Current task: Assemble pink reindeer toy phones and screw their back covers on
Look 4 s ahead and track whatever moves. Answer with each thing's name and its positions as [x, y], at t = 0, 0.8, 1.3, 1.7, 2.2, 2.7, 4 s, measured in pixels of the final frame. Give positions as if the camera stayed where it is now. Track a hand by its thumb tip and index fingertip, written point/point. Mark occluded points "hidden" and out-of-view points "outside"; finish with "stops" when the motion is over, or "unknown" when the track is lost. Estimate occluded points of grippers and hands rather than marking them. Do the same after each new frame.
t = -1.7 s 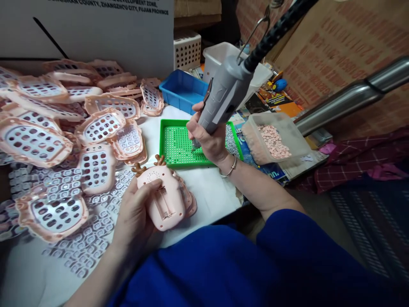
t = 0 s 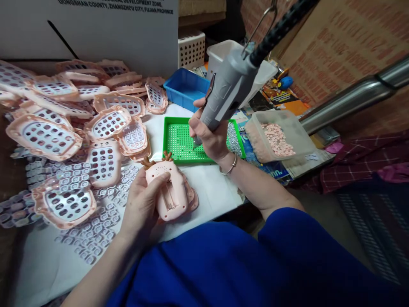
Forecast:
pink reindeer toy phone: [167, 190] [173, 191] [173, 195] [170, 193] [156, 175] [156, 171] [146, 167]
grey electric screwdriver: [225, 92] hidden [246, 79] [236, 89] [228, 96] [237, 92] [233, 97]
left hand: [172, 171]/[163, 164] [177, 175]/[169, 166] [174, 178]/[169, 168] [174, 173]/[167, 166] [166, 170]/[156, 157] [166, 172]/[157, 157] [156, 165]/[141, 152]
right hand: [185, 112]/[191, 105] [193, 99]/[190, 80] unknown

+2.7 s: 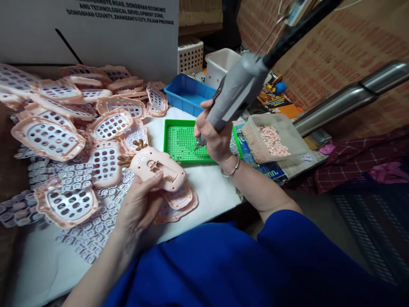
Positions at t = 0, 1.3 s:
pink reindeer toy phone: [158, 170] [149, 166]
left hand: [168, 170]/[158, 156] [158, 164]/[143, 152]

